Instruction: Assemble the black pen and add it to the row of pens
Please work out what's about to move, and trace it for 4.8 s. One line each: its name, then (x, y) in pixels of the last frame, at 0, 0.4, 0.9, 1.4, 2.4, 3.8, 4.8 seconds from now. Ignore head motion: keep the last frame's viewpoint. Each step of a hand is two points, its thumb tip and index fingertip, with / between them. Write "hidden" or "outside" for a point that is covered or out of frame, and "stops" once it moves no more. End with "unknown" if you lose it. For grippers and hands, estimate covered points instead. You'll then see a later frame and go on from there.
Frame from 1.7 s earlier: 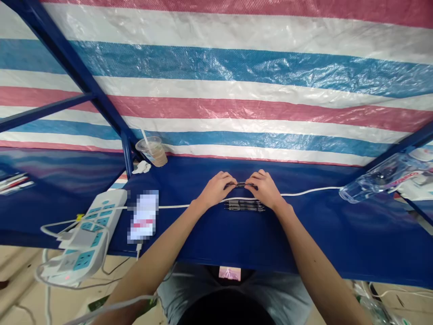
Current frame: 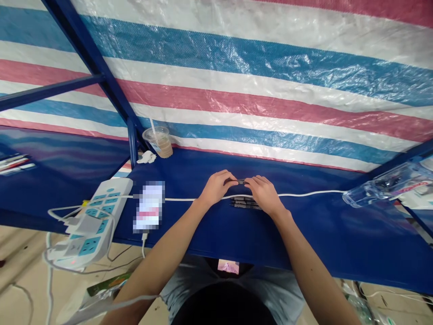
left hand: (239, 181)/(237, 184) (238, 182)/(238, 183) (236, 179)/(237, 172) (234, 176)/(234, 181) (236, 178)/(234, 184) (234, 174)/(233, 181) (235, 178)/(236, 182)

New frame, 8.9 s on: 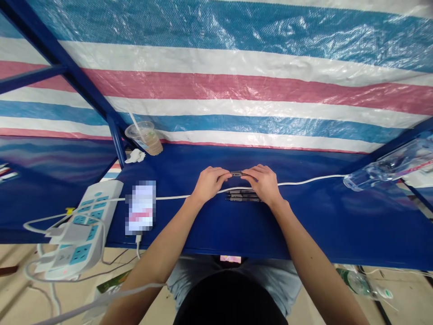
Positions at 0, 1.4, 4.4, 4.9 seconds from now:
left hand: (231, 174)/(229, 178) (230, 172)/(231, 172) (232, 173)/(233, 172) (232, 169)/(231, 167)
right hand: (240, 175)/(241, 175) (277, 157)/(257, 174) (232, 238)/(237, 254) (238, 171)/(237, 172)

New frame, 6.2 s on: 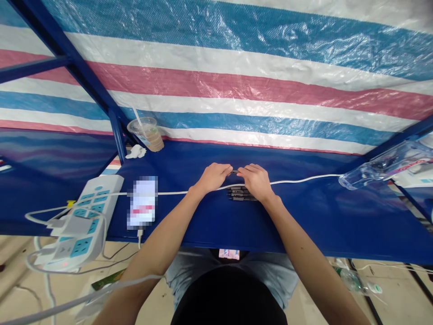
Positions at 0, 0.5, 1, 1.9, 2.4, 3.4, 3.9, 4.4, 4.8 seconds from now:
black pen: (235, 171) (239, 169) (238, 169) (238, 167) (239, 167) (241, 163) (239, 168) stops
left hand: (231, 167)/(227, 179) (236, 168)/(233, 170) (233, 166)/(228, 176) (233, 164)/(229, 175) (233, 164)/(231, 171) (227, 157)/(224, 170) (234, 164)/(230, 175) (237, 170)/(236, 170) (233, 163)/(233, 170)
right hand: (238, 171)/(237, 175) (242, 171)/(240, 172) (240, 170)/(239, 174) (242, 169)/(240, 169) (244, 168)/(241, 168) (257, 161)/(252, 163) (244, 168)/(243, 169) (244, 169)/(242, 171) (247, 167)/(246, 169)

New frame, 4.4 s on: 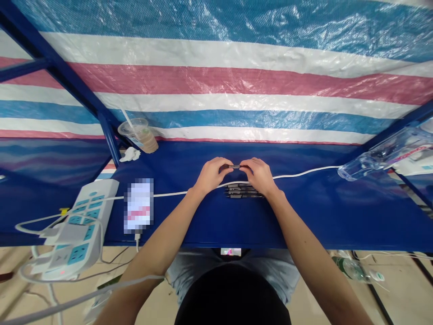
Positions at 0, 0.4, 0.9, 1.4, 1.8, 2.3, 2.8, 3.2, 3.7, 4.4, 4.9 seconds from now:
black pen: (237, 166) (237, 164) (237, 164) (238, 163) (237, 165) (240, 156) (241, 157) (243, 158) (246, 172) (249, 201) (245, 197)
left hand: (233, 168)/(233, 167) (229, 161)/(230, 168) (233, 165)/(232, 163) (233, 166)/(232, 164) (233, 165)/(232, 170) (225, 157)/(226, 164) (228, 159)/(228, 165) (230, 161)/(229, 167) (240, 168)/(238, 172) (247, 204)/(241, 201) (212, 162)/(207, 154)
right hand: (240, 167)/(239, 168) (244, 164)/(242, 166) (244, 165)/(242, 166) (242, 164)/(241, 166) (241, 165)/(241, 167) (248, 156)/(250, 152) (270, 142)/(253, 154) (265, 143)/(257, 157) (272, 145)/(257, 173) (294, 138)/(278, 155) (291, 141)/(277, 155)

